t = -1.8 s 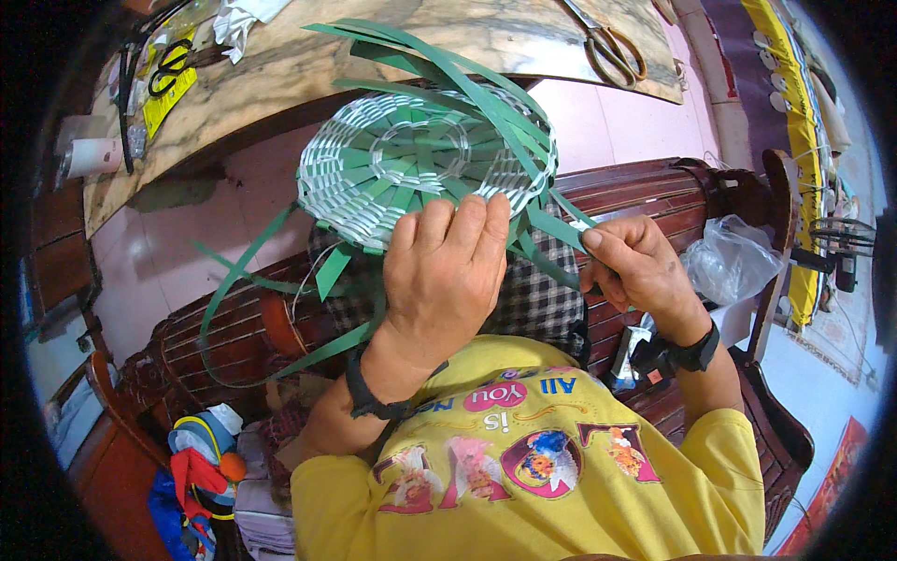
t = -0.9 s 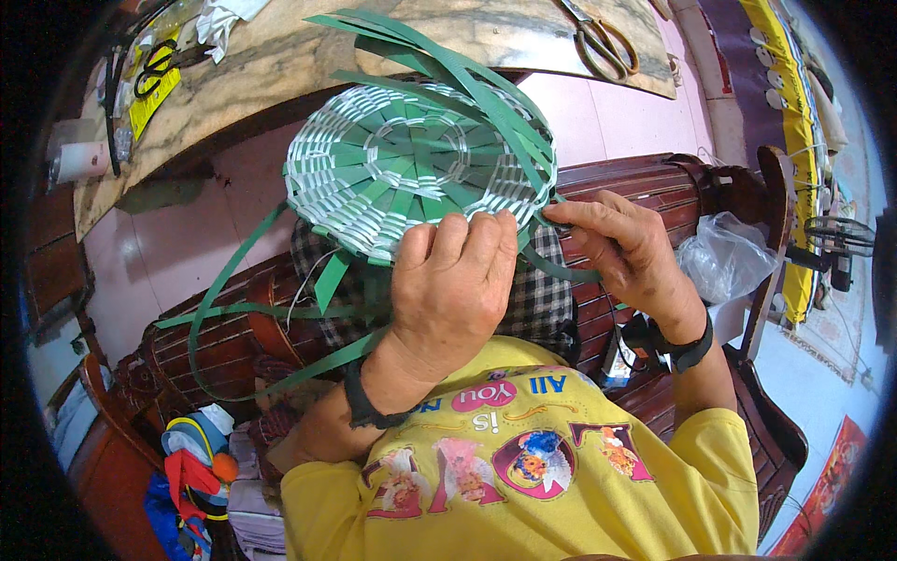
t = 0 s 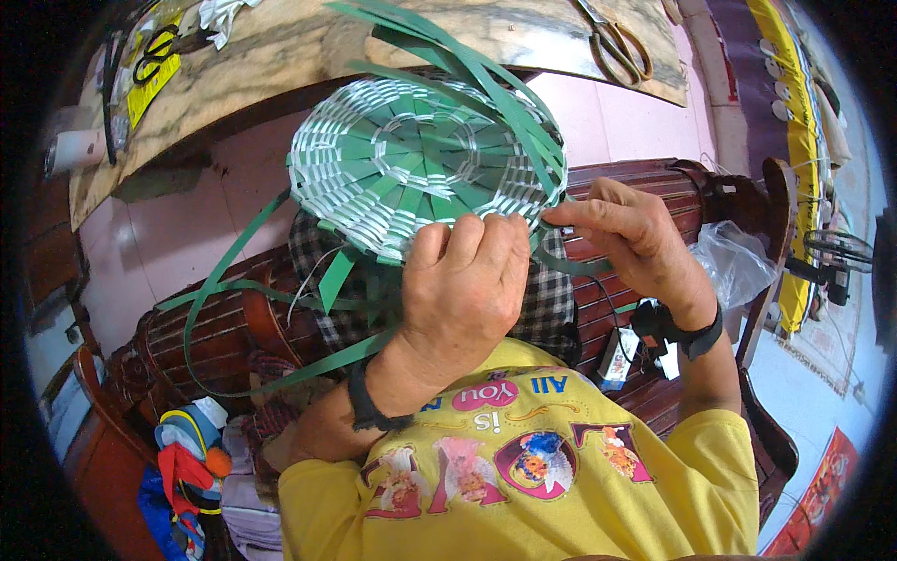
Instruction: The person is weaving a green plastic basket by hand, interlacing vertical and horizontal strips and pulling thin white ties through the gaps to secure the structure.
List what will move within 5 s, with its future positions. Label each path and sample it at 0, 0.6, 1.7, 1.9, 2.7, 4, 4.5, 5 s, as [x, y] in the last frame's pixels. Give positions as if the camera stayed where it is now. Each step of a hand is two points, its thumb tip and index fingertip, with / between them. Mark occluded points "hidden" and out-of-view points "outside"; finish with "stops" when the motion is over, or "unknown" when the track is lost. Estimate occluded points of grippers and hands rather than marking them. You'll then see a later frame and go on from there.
right hand: [584, 234]/[552, 214] [595, 238]/[566, 216] [603, 238]/[567, 220] [603, 239]/[570, 221] [600, 242]/[564, 220] [586, 241]/[553, 212] [579, 253]/[537, 217] [594, 239]/[559, 214]

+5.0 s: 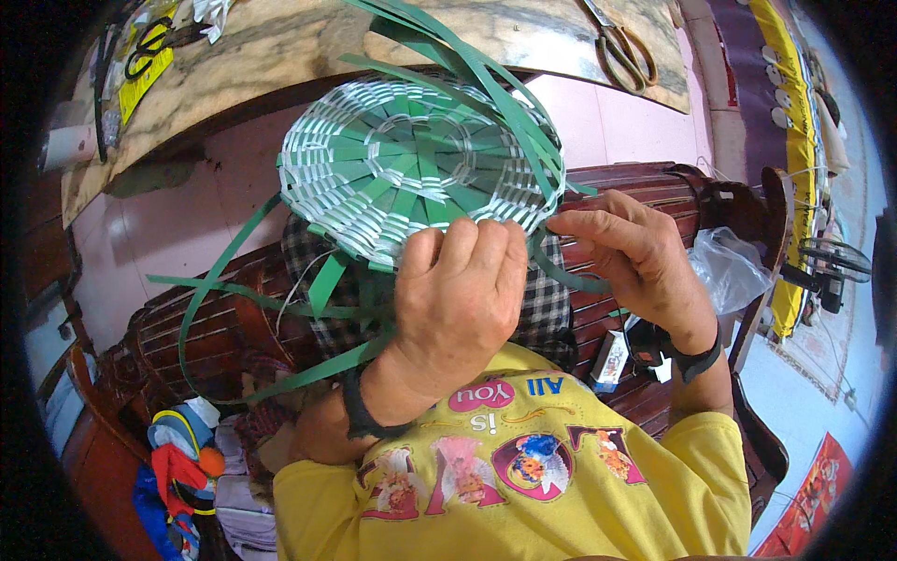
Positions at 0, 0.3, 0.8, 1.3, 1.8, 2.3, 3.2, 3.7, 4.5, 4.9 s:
left hand: [499, 267]/[510, 226] [505, 270]/[515, 236] [510, 269]/[517, 244] [501, 245]/[501, 235] [500, 274]/[508, 244] [502, 258]/[505, 258] [494, 283]/[505, 247] [496, 283]/[507, 248] [507, 285]/[515, 246] [516, 287]/[518, 251]
right hand: [594, 249]/[561, 223] [602, 249]/[566, 227] [585, 237]/[561, 221] [565, 250]/[542, 224] [565, 242]/[548, 232] [576, 256]/[534, 231] [565, 259]/[555, 235] [582, 260]/[558, 239] [583, 288]/[556, 242] [583, 275]/[574, 248]

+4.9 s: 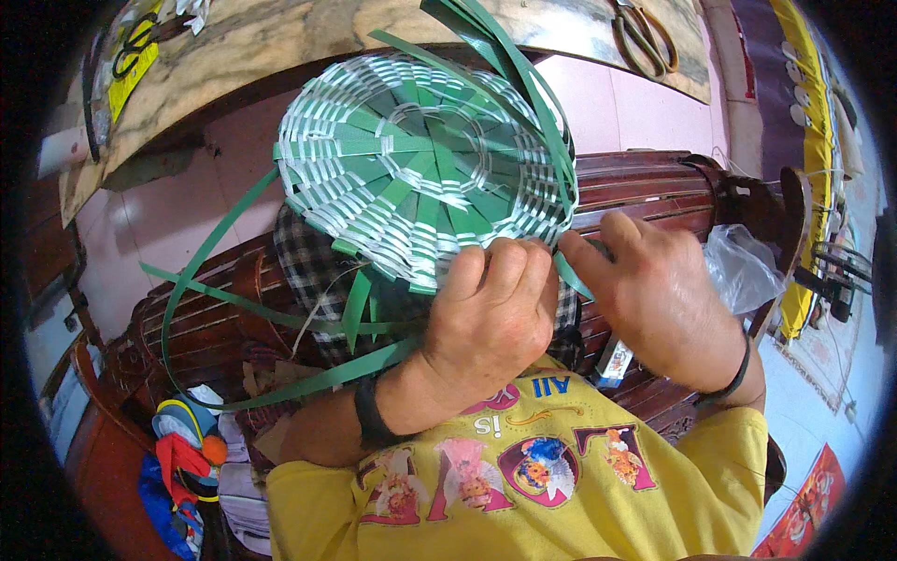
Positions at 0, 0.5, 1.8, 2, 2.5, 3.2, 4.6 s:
left hand: [526, 287]/[529, 250] [512, 290]/[519, 249] [511, 283]/[519, 244] [510, 281]/[517, 247] [511, 276]/[518, 238] [495, 239]/[515, 201] [482, 253]/[524, 209]
right hand: [598, 279]/[589, 248] [593, 265]/[560, 245] [551, 264]/[552, 256] [552, 268]/[550, 261] [553, 216]/[572, 189] [584, 261]/[590, 257] outside

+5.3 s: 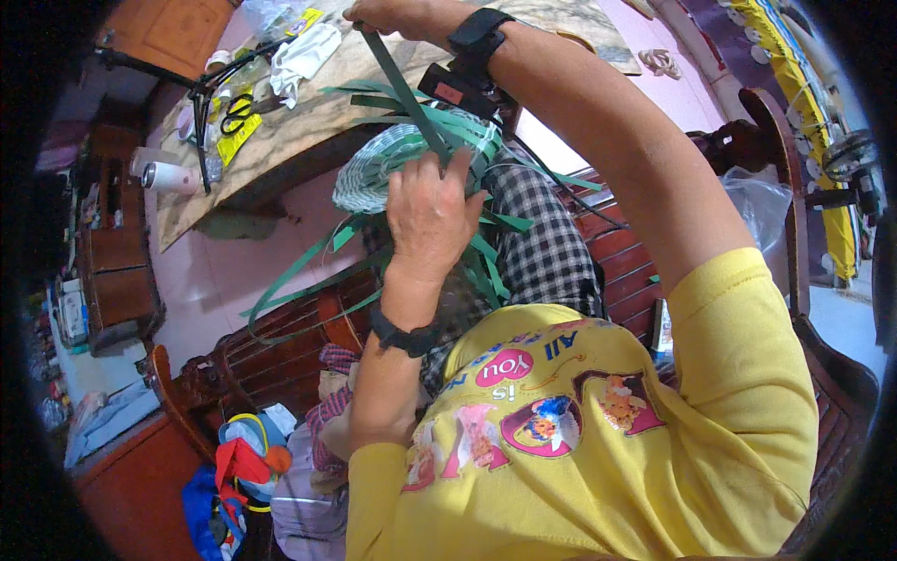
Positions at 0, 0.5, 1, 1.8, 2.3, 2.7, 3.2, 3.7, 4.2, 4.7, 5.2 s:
green and white woven plastic basket: [412, 165] [408, 168] [410, 179] [420, 172] [432, 158] [429, 151] [436, 139] [456, 155] [487, 173] [489, 182] [491, 184]
left hand: [474, 198]/[464, 155] [462, 203]/[460, 162] [464, 205]/[459, 175] [469, 212]/[480, 163] [432, 187]/[427, 143] [424, 185]/[410, 145] [439, 157]/[429, 127] [500, 189]/[498, 157] [538, 249]/[544, 218] [545, 255]/[547, 222] [552, 257]/[552, 226]
right hand: [338, 20]/[355, 26] [361, 24]/[360, 38] [341, 76]/[343, 68] [377, 24]/[393, 38] [462, 204]/[463, 200] [459, 226]/[462, 238] [543, 206]/[514, 197] [640, 238]/[624, 231] [621, 248]/[621, 292] [596, 258]/[593, 286] [593, 261]/[576, 274]

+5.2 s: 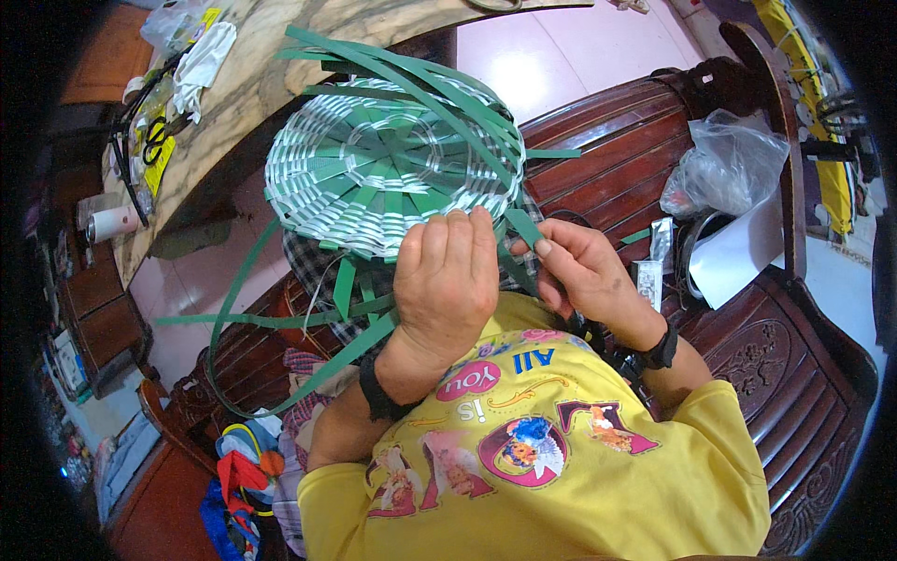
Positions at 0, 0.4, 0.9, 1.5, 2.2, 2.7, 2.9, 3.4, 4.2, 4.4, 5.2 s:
left hand: [481, 246]/[476, 208] [486, 245]/[478, 212] [491, 255]/[484, 222] [499, 267]/[493, 231] [508, 271]/[502, 236] [507, 268]/[500, 237] [502, 263]/[499, 233] [493, 263]/[489, 228] [473, 235]/[472, 218] [471, 235]/[472, 221] [462, 237]/[467, 226]
right hand: [536, 242]/[518, 258] [525, 236]/[505, 248] [522, 242]/[511, 259] [533, 247]/[524, 250] [548, 257]/[530, 246] [547, 249]/[524, 247] [543, 248]/[519, 250] [523, 246]/[505, 247] [495, 238]/[479, 238] [498, 236]/[480, 238] [490, 236]/[476, 235]

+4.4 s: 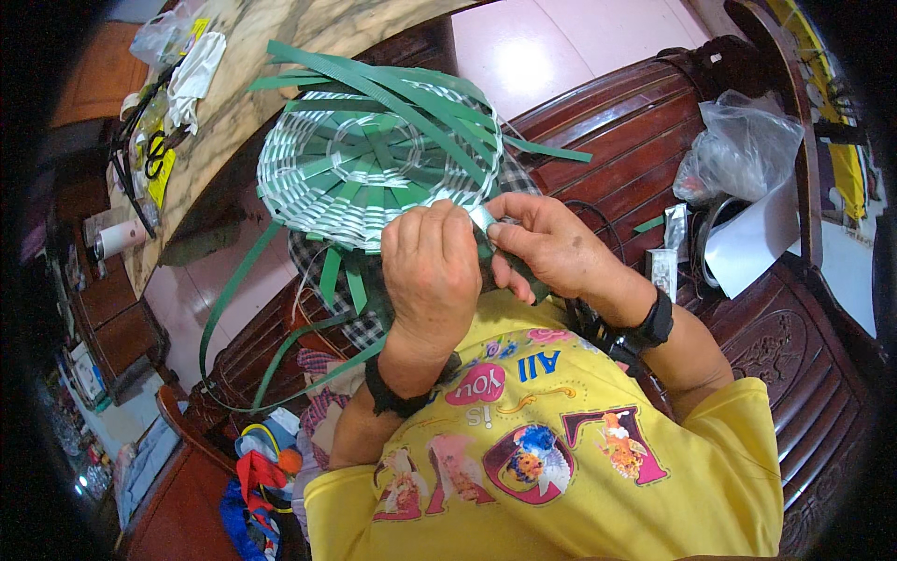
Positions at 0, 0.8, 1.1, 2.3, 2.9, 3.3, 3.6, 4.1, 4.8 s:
left hand: [463, 226]/[462, 212] [454, 229]/[457, 216] [463, 234]/[467, 218] [446, 218]/[440, 198] [448, 216]/[443, 191] [455, 217]/[453, 194] [450, 218]/[439, 194] [470, 227]/[469, 201] [451, 210]/[445, 204]
right hand: [492, 226]/[474, 229] [483, 226]/[470, 226] [496, 225]/[477, 224] [478, 227]/[468, 206] [486, 225]/[465, 222] [479, 222]/[464, 225] [476, 220]/[469, 227] [479, 184]/[486, 184] [540, 303]/[510, 289]

